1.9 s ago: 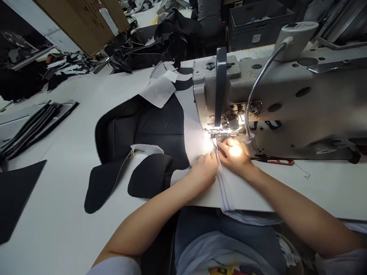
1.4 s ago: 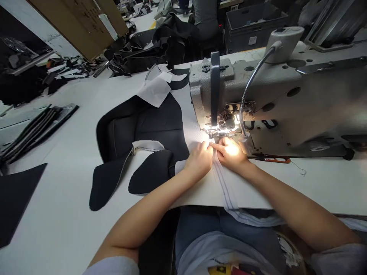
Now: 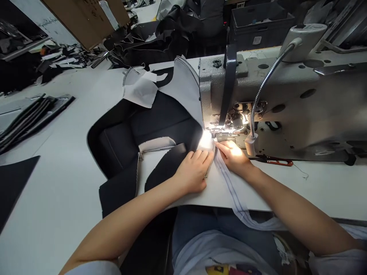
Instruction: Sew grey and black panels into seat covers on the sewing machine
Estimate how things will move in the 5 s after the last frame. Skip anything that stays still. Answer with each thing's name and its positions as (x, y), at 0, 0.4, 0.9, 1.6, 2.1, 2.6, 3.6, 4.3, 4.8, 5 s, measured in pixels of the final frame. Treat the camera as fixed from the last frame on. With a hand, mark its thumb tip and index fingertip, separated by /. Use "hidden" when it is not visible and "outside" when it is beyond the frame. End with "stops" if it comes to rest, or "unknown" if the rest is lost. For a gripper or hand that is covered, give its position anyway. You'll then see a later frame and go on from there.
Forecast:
black seat cover with grey edging: (146, 128) (146, 127) (146, 125) (145, 121) (142, 121) (142, 123) (108, 166) (101, 159) (98, 156) (97, 157)
long white fabric strip: (232, 187) (232, 188) (231, 185) (229, 181) (231, 179) (237, 184) (237, 184) (229, 184) (215, 184) (206, 182)
red-handled thread snips: (277, 162) (277, 162) (277, 162) (277, 162) (277, 162) (277, 162) (243, 172) (229, 178) (215, 164) (217, 164)
left hand: (205, 176)/(212, 154) (214, 166)/(210, 163) (211, 157)/(211, 149) (211, 150)/(213, 149) (210, 145)/(214, 143) (198, 137)/(194, 129) (204, 208)/(210, 196) (195, 164)/(198, 166) (194, 170)/(197, 167) (192, 168)/(196, 166)
right hand: (220, 150)/(213, 145) (220, 147)/(217, 145) (218, 150)/(212, 146) (220, 148)/(213, 143) (222, 149)/(215, 145) (272, 166)/(270, 153) (240, 177)/(238, 162) (219, 184)/(222, 186) (211, 168)/(208, 163) (200, 170)/(196, 164)

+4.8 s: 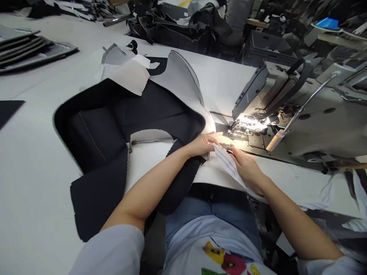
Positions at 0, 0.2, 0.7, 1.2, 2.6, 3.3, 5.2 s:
black seat cover with grey edging: (135, 116) (133, 117) (129, 117) (131, 117) (117, 163) (126, 154) hidden
long white fabric strip: (232, 168) (230, 163) (227, 159) (231, 180) hidden hidden hidden
red-handled thread snips: (232, 153) (233, 153) (236, 153) (239, 154) hidden hidden (287, 158)
left hand: (223, 151)/(222, 151) (224, 148)/(222, 149) (219, 149)/(218, 151) (217, 151)/(220, 143) (220, 190)/(212, 194) (213, 177)/(207, 185) outside
right hand: (231, 154)/(226, 151) (220, 155)/(214, 150) (216, 151)/(213, 149) (238, 155)/(236, 150) (193, 148)/(193, 143) (201, 140)/(201, 137) (219, 151)/(212, 151)

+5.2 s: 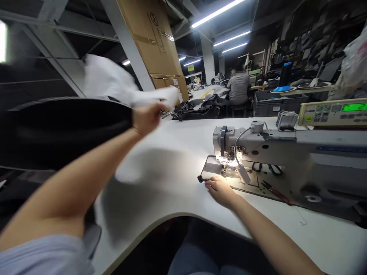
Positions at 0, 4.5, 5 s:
curved black panel with grey backing: hidden (190, 158) (190, 172)
right hand: (208, 185)/(204, 185) (178, 207)/(167, 207) unknown

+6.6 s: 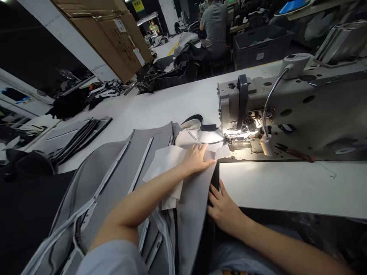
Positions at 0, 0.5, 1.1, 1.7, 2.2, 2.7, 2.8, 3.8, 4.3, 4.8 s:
grey-backed seat cover with white strips: (132, 191) (135, 182) (140, 185) (146, 185) (146, 190) (148, 188) (148, 187) (152, 188) (155, 183) (156, 181)
curved black panel with grey backing: (214, 187) (216, 192) (222, 183) (225, 175) (227, 183) (228, 180) (228, 179) (230, 179) (229, 190) (231, 190)
left hand: (213, 161)/(206, 146) (207, 150)/(211, 139) (219, 155)/(221, 148) (219, 141)/(220, 141) (225, 154)/(225, 150) (227, 150)/(227, 147) (227, 149)/(228, 147) (228, 146)/(229, 150) (230, 167)/(228, 152) (225, 168)/(229, 149)
right hand: (206, 209)/(201, 203) (208, 216)/(201, 212) (219, 208)/(208, 198) (221, 203)/(215, 200) (222, 221)/(217, 217) (222, 213)/(219, 212) (223, 211)/(220, 212) (225, 209)/(222, 209) (223, 228)/(219, 219) (229, 228)/(227, 227)

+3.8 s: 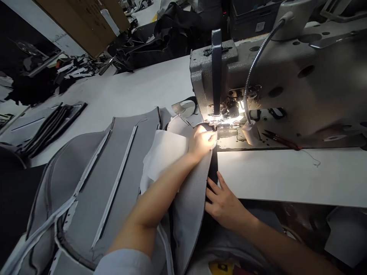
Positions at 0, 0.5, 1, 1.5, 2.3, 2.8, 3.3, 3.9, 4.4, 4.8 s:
grey-backed seat cover with white strips: (123, 183) (125, 179) (127, 176) (133, 171) (121, 195) (117, 190) (136, 143) (133, 155) (141, 156) (146, 147)
curved black panel with grey backing: (213, 170) (211, 181) (214, 180) (214, 176) hidden hidden (156, 223) (178, 234) (180, 236) (185, 221)
left hand: (213, 134)/(214, 139) (213, 157)/(212, 141) (208, 158)/(214, 138) (209, 160)/(211, 138) (214, 157)/(220, 152) (118, 230)/(108, 216) (108, 187)/(107, 170) (203, 186)/(202, 158) (209, 173)/(210, 149) (212, 159)/(213, 140)
right hand: (205, 201)/(202, 200) (202, 218)/(199, 210) (208, 219)/(206, 217) (212, 196)/(207, 194) (219, 182)/(212, 181) unknown

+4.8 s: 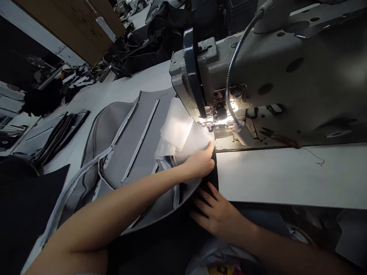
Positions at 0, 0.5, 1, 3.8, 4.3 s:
grey-backed seat cover with white strips: (140, 153) (139, 145) (140, 149) (132, 137) (137, 131)
curved black panel with grey backing: (181, 225) (178, 207) (170, 222) (197, 188) hidden
left hand: (207, 161)/(209, 141) (207, 162)/(210, 139) (200, 177)/(206, 154) (199, 158)/(208, 150) (204, 158)/(211, 146)
right hand: (199, 217)/(190, 211) (190, 218)/(182, 212) (182, 231)/(184, 232) (176, 224)/(172, 227) unknown

